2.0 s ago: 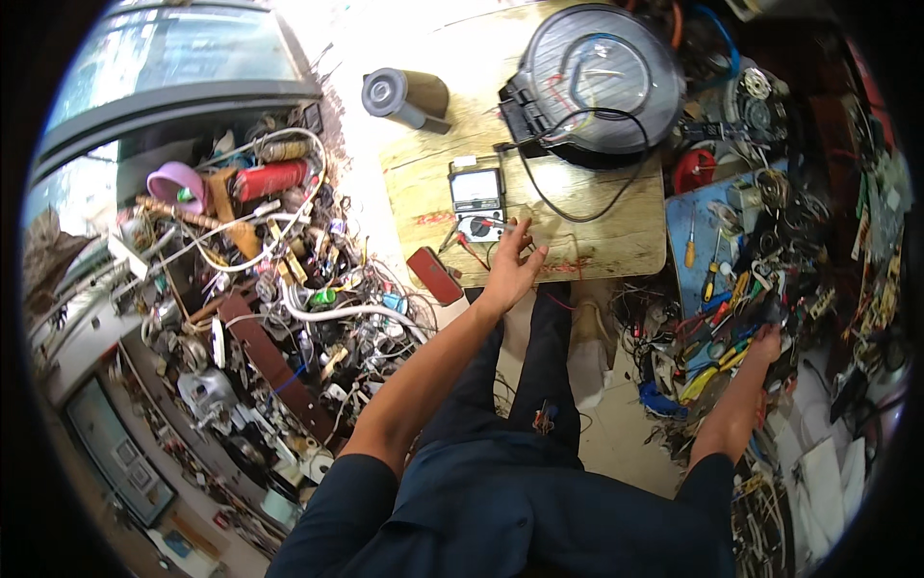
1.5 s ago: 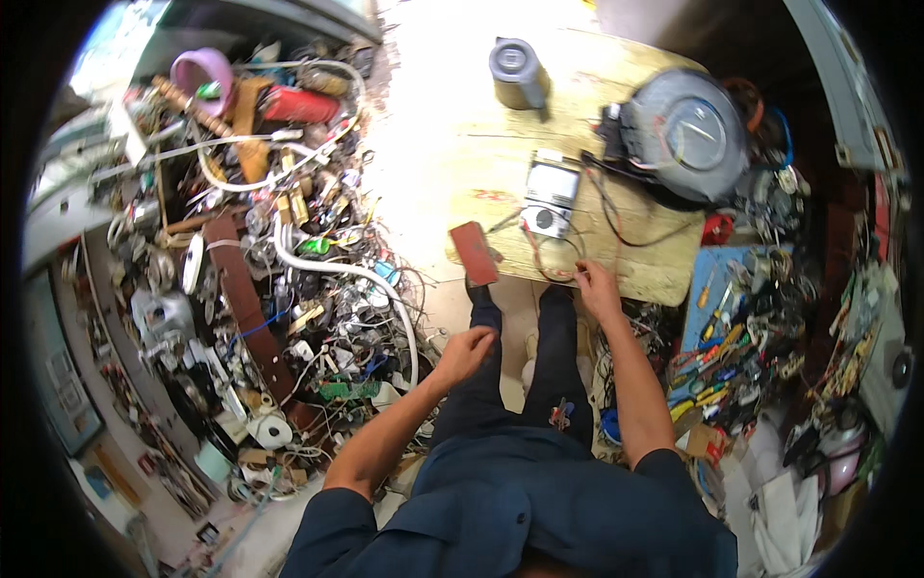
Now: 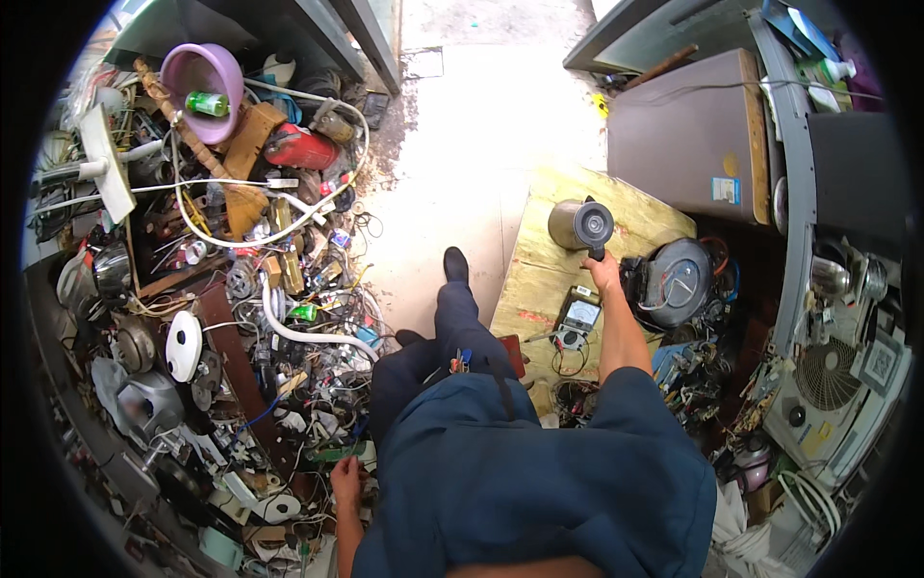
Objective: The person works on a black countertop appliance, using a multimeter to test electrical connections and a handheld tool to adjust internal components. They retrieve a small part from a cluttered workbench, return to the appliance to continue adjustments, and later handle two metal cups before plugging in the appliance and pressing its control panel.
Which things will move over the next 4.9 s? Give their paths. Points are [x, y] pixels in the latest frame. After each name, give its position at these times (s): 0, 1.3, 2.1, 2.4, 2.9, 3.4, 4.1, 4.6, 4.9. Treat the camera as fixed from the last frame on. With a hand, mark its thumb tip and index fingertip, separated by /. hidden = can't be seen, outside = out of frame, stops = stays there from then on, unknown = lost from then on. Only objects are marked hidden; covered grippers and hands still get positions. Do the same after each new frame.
dark electric kettle with hinged lid: [580, 225] [193, 259] [210, 210] [210, 195] [218, 187] [241, 188] [248, 188] [260, 189] [270, 174]
steel gooseneck kettle: [110, 270] [110, 270] [110, 270] [110, 270] [110, 270] [112, 269] [118, 283] [164, 297] [192, 287]
left hand: [356, 455]/[361, 457] [197, 264]/[193, 257] [241, 235]/[235, 222] [171, 257]/[156, 246] [156, 267]/[143, 255] [122, 276]/[127, 280] [126, 295]/[134, 296] [179, 326]/[183, 322] [204, 325]/[200, 323]
right hand: [591, 259]/[598, 254] [245, 261]/[241, 240] [251, 225]/[249, 208] [244, 217]/[252, 198] [258, 211]/[262, 200] [293, 214]/[295, 207] [305, 217]/[304, 211] [317, 216]/[314, 197] [322, 202]/[332, 180]

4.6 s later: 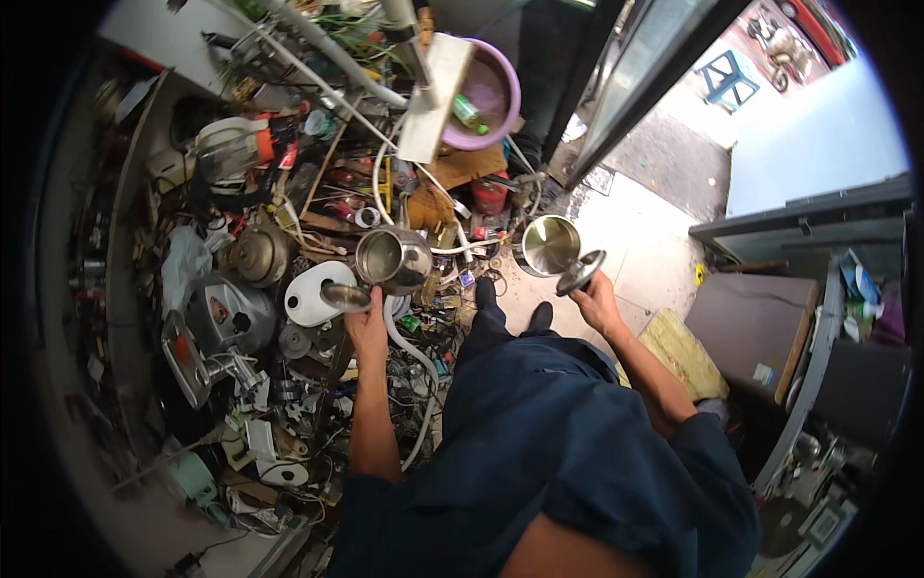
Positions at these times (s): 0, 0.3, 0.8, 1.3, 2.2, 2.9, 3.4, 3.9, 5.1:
dark electric kettle with hinged lid: [550, 249] [559, 243] [578, 252] [586, 255] [584, 253] [579, 253] stops
steel gooseneck kettle: [393, 260] [462, 282] [536, 286] [549, 276] [552, 264] [552, 262] [552, 256] [556, 253] [556, 248]
left hand: [376, 291]/[369, 286] [434, 314]/[410, 305] [506, 308]/[498, 302] [518, 298]/[506, 293] [531, 286]/[512, 281] [531, 282]/[510, 282] [532, 278]/[510, 276] [537, 276]/[514, 278] [543, 276]/[519, 275]
right hand: [569, 290]/[572, 276] [577, 284]/[586, 272] [593, 291]/[602, 276] [597, 294]/[606, 281] [595, 292]/[603, 280] [591, 292]/[599, 280] stops

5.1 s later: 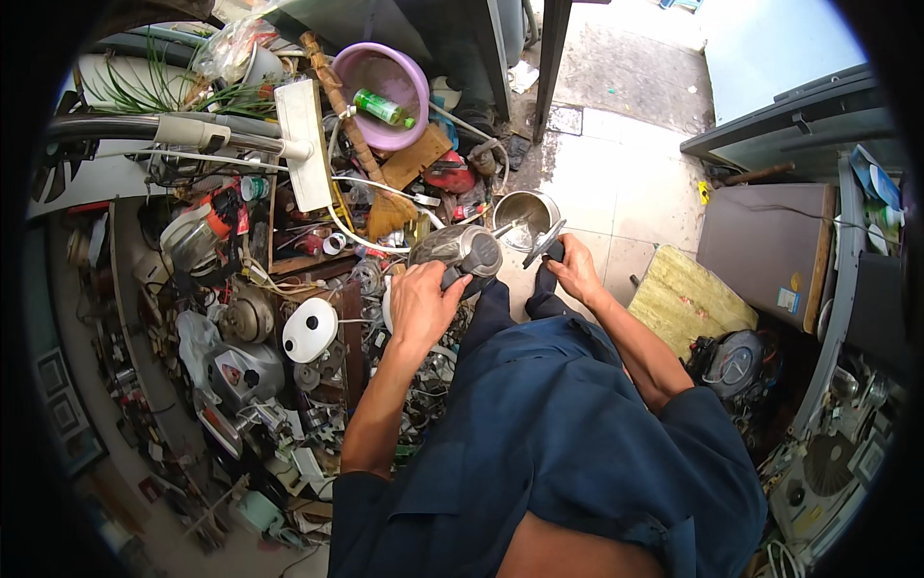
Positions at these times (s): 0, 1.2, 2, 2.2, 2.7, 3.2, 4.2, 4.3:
dark electric kettle with hinged lid: [527, 224] [513, 224] [508, 225] [505, 227] [495, 222] [461, 220] [549, 193] [560, 187]
steel gooseneck kettle: [459, 256] [443, 252] [437, 253] [435, 254] [419, 259] [385, 275] [251, 231] [252, 227]
left hand: [467, 280]/[440, 287] [456, 276]/[430, 281] [453, 277]/[427, 282] [450, 276]/[424, 281] [422, 279]/[401, 283] [366, 294]/[364, 288] [236, 245]/[241, 257] [234, 245]/[238, 259]
right hand: [551, 262]/[557, 245] [538, 260]/[545, 248] [534, 261]/[542, 250] [533, 261]/[541, 249] [524, 257]/[532, 241] [508, 256]/[506, 248] [571, 246]/[581, 231] [576, 241]/[586, 227]

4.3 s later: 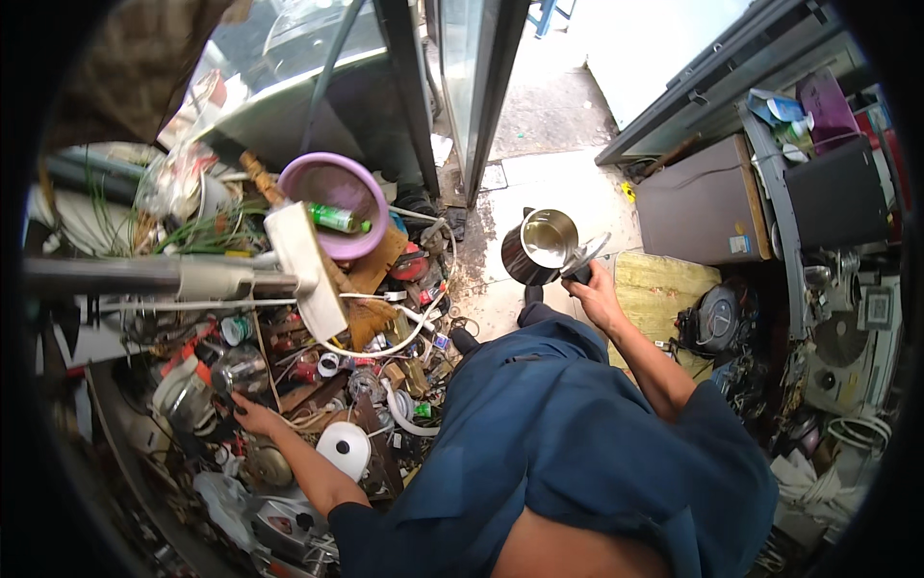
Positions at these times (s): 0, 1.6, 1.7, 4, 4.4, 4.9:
dark electric kettle with hinged lid: [541, 246] outside outside outside outside hidden
black power plug with cord: hidden hidden hidden outside outside [510, 17]
left hand: [231, 395]/[236, 409] outside outside outside outside/[522, 5] [543, 79]/[541, 90]
right hand: [566, 284]/[568, 269] [603, 5]/[606, 6] outside outside outside [513, 17]/[508, 25]

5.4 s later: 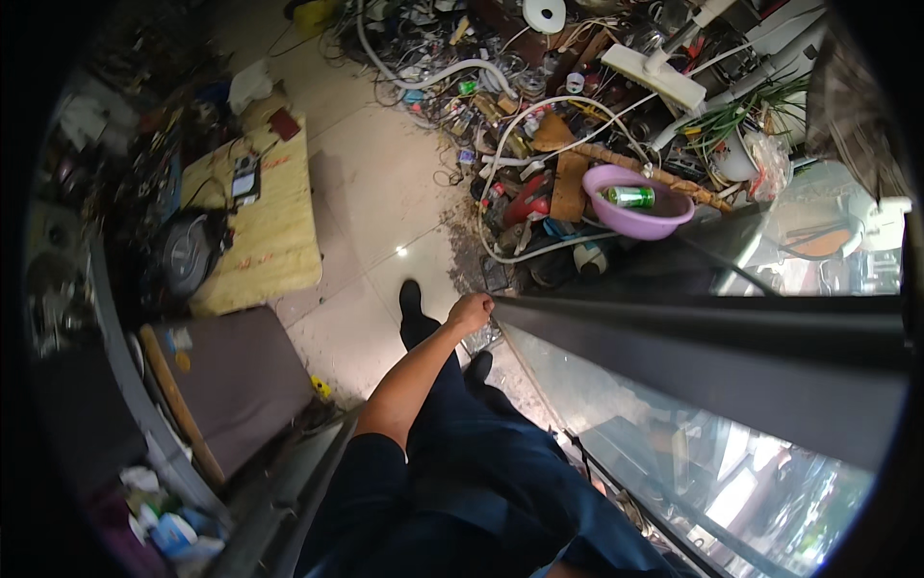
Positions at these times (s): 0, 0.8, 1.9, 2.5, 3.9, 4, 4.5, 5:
black power plug with cord: hidden hidden [550, 449] [568, 474] [533, 472] [537, 467] [510, 395] [517, 364]
white power strip: hidden [542, 174] [511, 427] [542, 473] [539, 453] [539, 450] [524, 399] [532, 372]
left hand: [492, 303]/[489, 303] [540, 186]/[532, 179] [510, 381]/[519, 383] [548, 427]/[554, 414] [543, 418]/[546, 400] [549, 417]/[548, 396] [537, 368]/[530, 357] [523, 385]/[515, 366]
right hand: [574, 485]/[582, 472] [535, 450]/[550, 451] [541, 456]/[552, 444] [556, 483]/[575, 471] [518, 488]/[525, 474] [517, 485]/[522, 476] [498, 516]/[507, 515] [471, 559]/[469, 558]

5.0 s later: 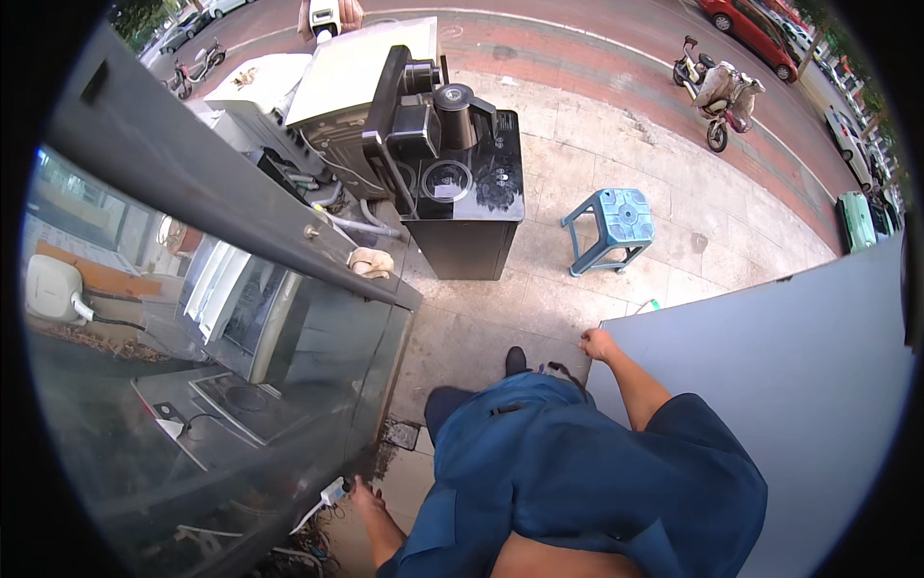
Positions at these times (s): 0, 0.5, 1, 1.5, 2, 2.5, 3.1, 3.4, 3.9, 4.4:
left hand: [355, 473]/[355, 477] [443, 345]/[444, 351] [466, 349]/[469, 352] [575, 344]/[579, 347] [581, 326]/[581, 329] [593, 322]/[592, 324] [595, 321]/[595, 324] [598, 322]/[598, 324] [588, 335]/[584, 341] [560, 406]/[551, 412]
right hand: [577, 343]/[583, 336] [570, 255]/[571, 248] [513, 147]/[510, 129] [502, 170]/[488, 141] [533, 150]/[510, 145] [529, 147]/[505, 146] [535, 175]/[507, 176] [556, 184]/[533, 192] [563, 205]/[550, 214] [517, 308]/[506, 314]

